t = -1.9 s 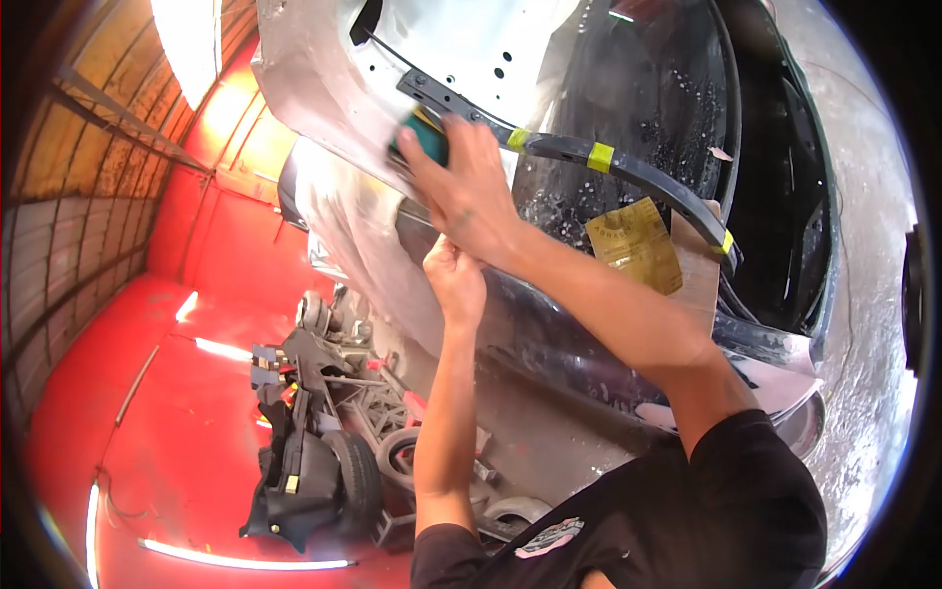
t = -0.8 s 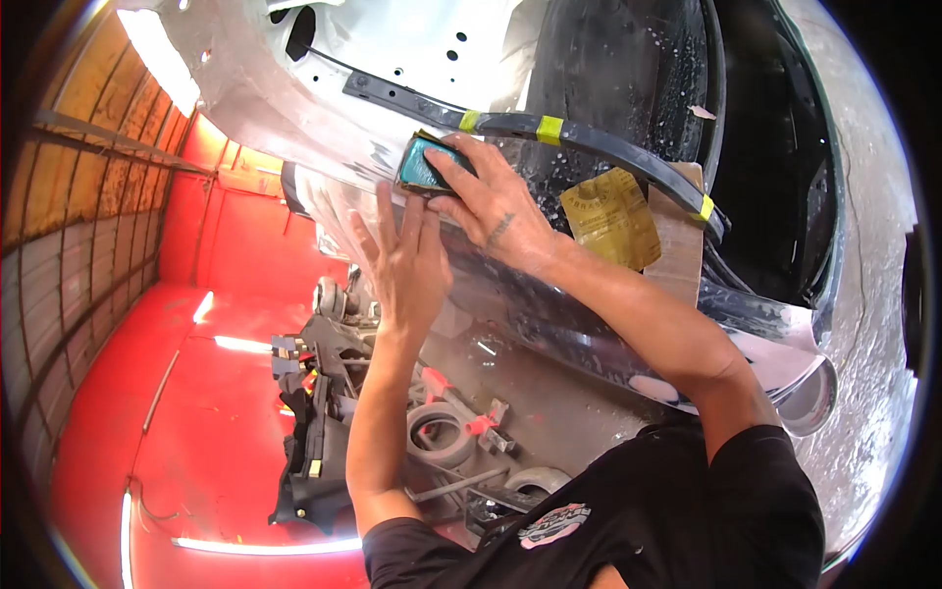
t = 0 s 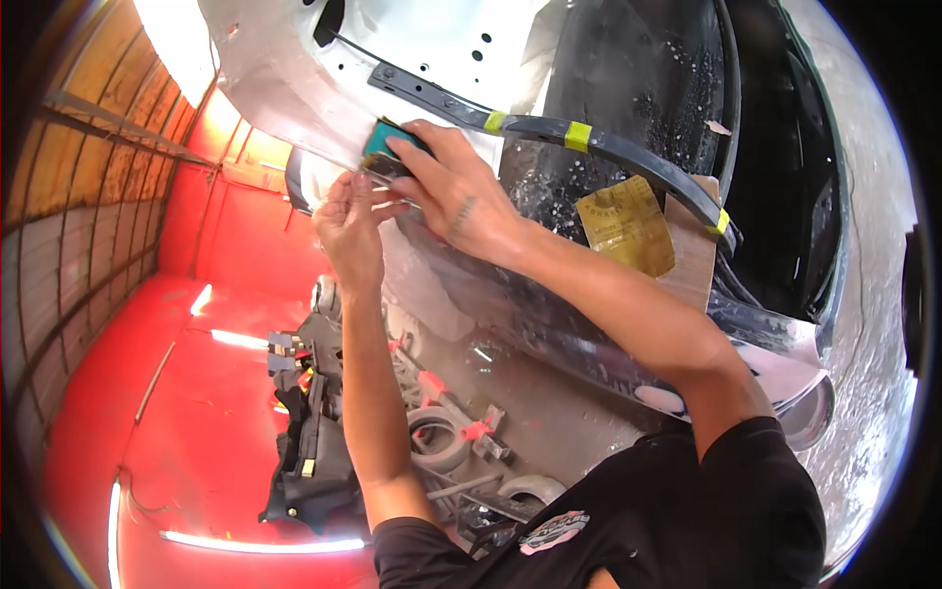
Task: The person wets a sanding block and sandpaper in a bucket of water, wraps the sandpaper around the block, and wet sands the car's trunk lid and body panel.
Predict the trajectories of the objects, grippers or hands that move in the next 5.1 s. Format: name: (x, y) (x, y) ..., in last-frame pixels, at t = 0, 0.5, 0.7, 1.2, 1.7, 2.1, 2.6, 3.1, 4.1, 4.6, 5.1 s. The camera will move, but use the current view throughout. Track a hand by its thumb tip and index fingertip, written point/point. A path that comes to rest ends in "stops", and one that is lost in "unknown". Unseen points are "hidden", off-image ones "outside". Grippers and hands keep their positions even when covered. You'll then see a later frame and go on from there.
teal sanding block wrapped in sandpaper: (393, 150) (390, 155) (337, 123) (343, 129) (439, 197) (461, 262) (378, 216) outside (292, 57) (299, 63) outside
left hand: (359, 170)/(375, 171) (365, 176)/(380, 172) (357, 173)/(372, 170) (366, 173)/(385, 176) (396, 211)/(413, 170) (434, 299)/(430, 220) (412, 219)/(372, 204) outside (306, 64)/(305, 50) (314, 90)/(324, 59) (282, 5)/outside
right hand: (407, 187)/(396, 141) (410, 182)/(395, 144) (362, 157)/(347, 117) (361, 156)/(350, 118) (467, 163)/(433, 175) (485, 223)/(442, 232) (576, 162)/(564, 125) (618, 173)/(598, 116) (616, 191)/(606, 118) stops

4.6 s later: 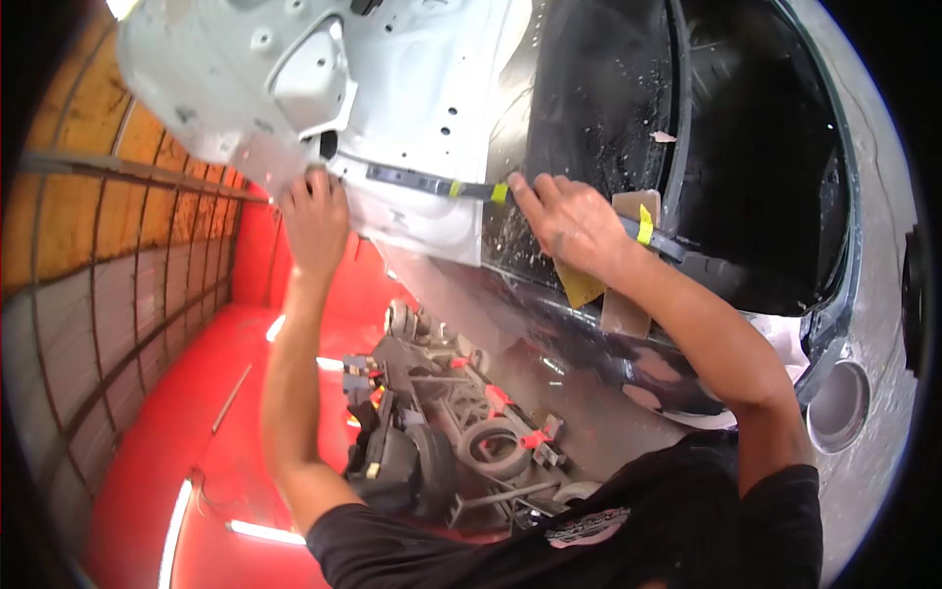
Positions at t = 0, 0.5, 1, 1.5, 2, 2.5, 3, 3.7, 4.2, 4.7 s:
teal sanding block wrapped in sandpaper: (315, 180) (261, 143) (326, 191) (319, 187) (279, 162) (329, 198) (304, 183) (296, 176) (310, 183) (327, 193)
left hand: (328, 195)/(330, 173) (288, 163)/(286, 139) (336, 203)/(331, 186) (330, 201)/(326, 182) (298, 184)/(296, 160) (332, 206)/(332, 186) (320, 199)/(320, 182) (311, 193)/(309, 178) (327, 194)/(322, 181) (347, 191)/(343, 174)

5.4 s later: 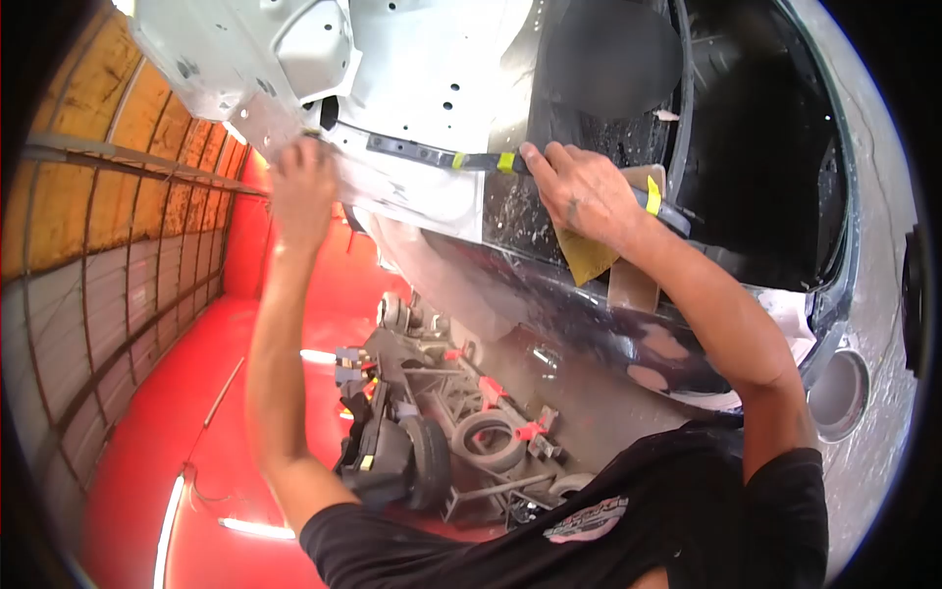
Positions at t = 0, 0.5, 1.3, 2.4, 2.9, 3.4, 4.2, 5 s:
teal sanding block wrapped in sandpaper: (309, 147) (268, 116) (288, 142) (260, 94) (272, 108) (318, 151) (319, 155) (344, 173)
left hand: (317, 171)/(318, 149) (290, 135)/(285, 111) (303, 162)/(300, 139) (284, 121)/(280, 112) (298, 135)/(296, 120) (334, 160)/(331, 145) (332, 156)/(328, 146) (365, 188)/(361, 166)

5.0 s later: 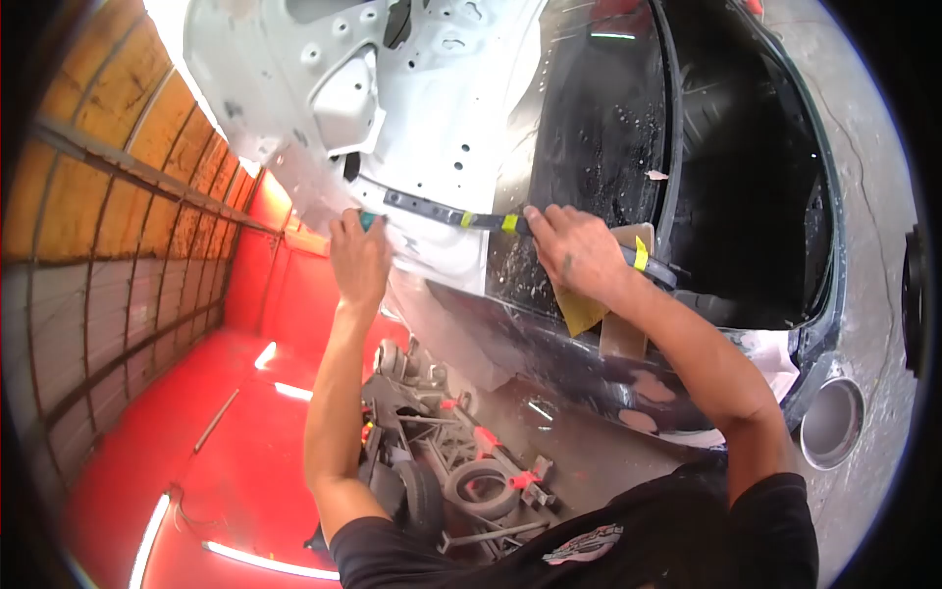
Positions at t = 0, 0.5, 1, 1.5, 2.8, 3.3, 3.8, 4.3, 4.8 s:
teal sanding block wrapped in sandpaper: (362, 224) (480, 320) (461, 315) (413, 280) (299, 163) (296, 176) (293, 153) (297, 158) (343, 213)
left hand: (381, 239)/(379, 219) (494, 339)/(495, 310) (470, 333)/(463, 307) (430, 299)/(417, 271) (321, 177)/(316, 149) (317, 183)/(315, 160) (312, 172)/(311, 145) (323, 170)/(314, 153) (360, 223)/(355, 208)
right hand: (546, 247)/(532, 211) (554, 529)/(509, 452) (513, 460)/(493, 436) (557, 253)/(519, 215) (564, 251)/(536, 210) (563, 252)/(538, 209) (560, 252)/(538, 216) (562, 249)/(541, 212) (563, 257)/(541, 211)

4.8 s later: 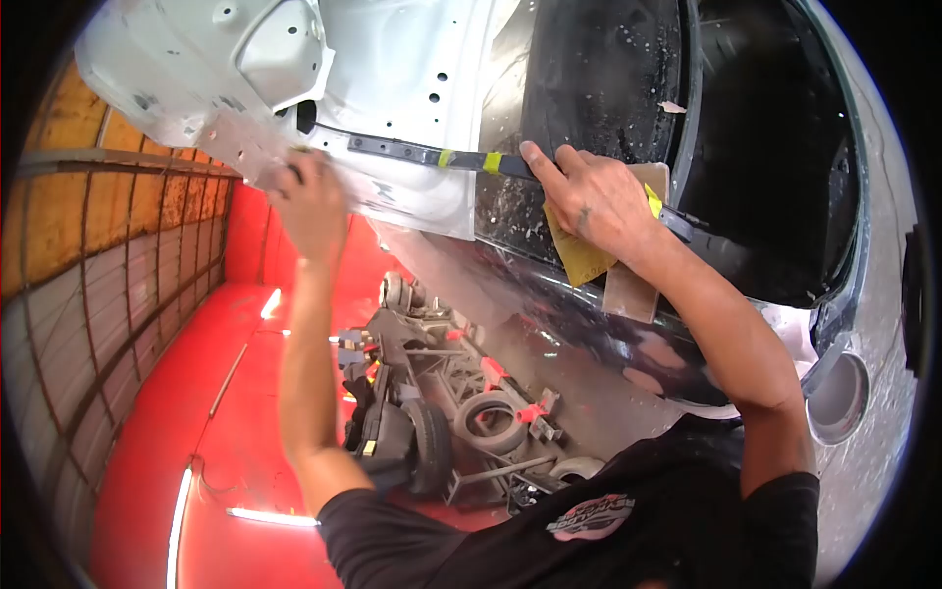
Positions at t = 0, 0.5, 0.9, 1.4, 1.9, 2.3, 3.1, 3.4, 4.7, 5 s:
teal sanding block wrapped in sandpaper: (302, 169) (334, 180) (415, 267) (502, 298) (479, 303) (451, 291) (442, 253) (454, 262) (381, 205) (359, 195)
left hand: (322, 177)/(314, 161) (350, 185)/(344, 161) (431, 272)/(396, 237) (517, 309)/(473, 279) (463, 313)/(443, 264) (445, 300)/(420, 260) (450, 279)/(426, 245) (485, 292)/(440, 254) (389, 223)/(395, 208) (399, 223)/(402, 209)
right hand: (561, 201)/(531, 147) (561, 190)/(536, 148) (513, 258)/(494, 215) (511, 290)/(508, 278) (470, 284)/(465, 273) (448, 313)/(446, 275) (431, 268)/(437, 254) (442, 280)/(444, 256) (392, 223)/(377, 193) (370, 214)/(354, 183)

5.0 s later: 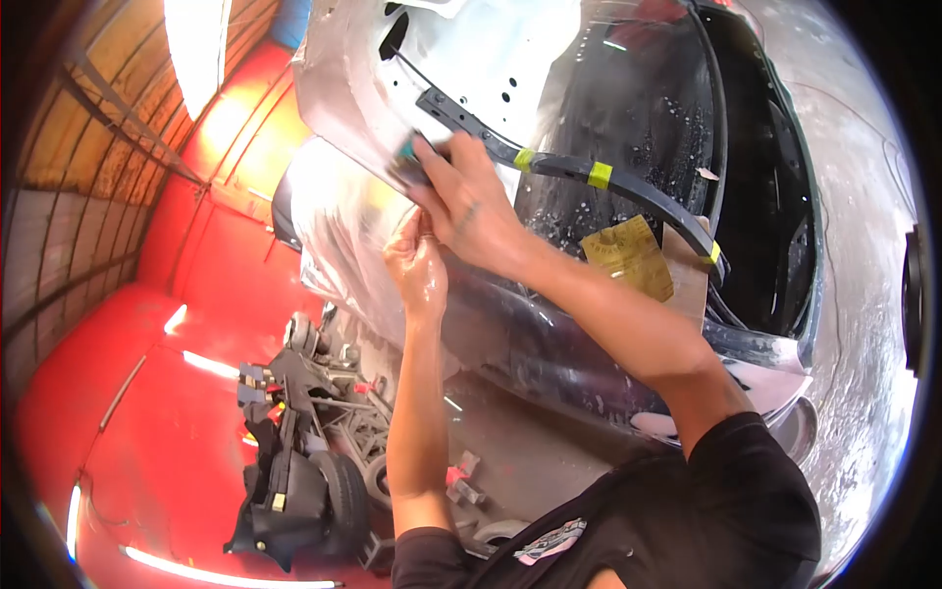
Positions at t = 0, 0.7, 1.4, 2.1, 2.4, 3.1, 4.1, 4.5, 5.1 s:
teal sanding block wrapped in sandpaper: (417, 161) (503, 141) (409, 40) (358, 52) (367, 46) (388, 2) outside outside outside
left hand: (429, 221)/(436, 205) (353, 135)/(286, 125) (303, 65)/(301, 58) (280, 76)/(300, 68) (290, 75)/(304, 70) (286, 73)/(305, 75) (289, 73)/(305, 71) (294, 71)/(301, 60) (296, 70)/(297, 59)
right hand: (420, 191)/(418, 142) (501, 169)/(506, 125) (396, 86)/(427, 27) (334, 82)/(374, 29) (338, 74)/(386, 9) (358, 12)/outside outside outside outside

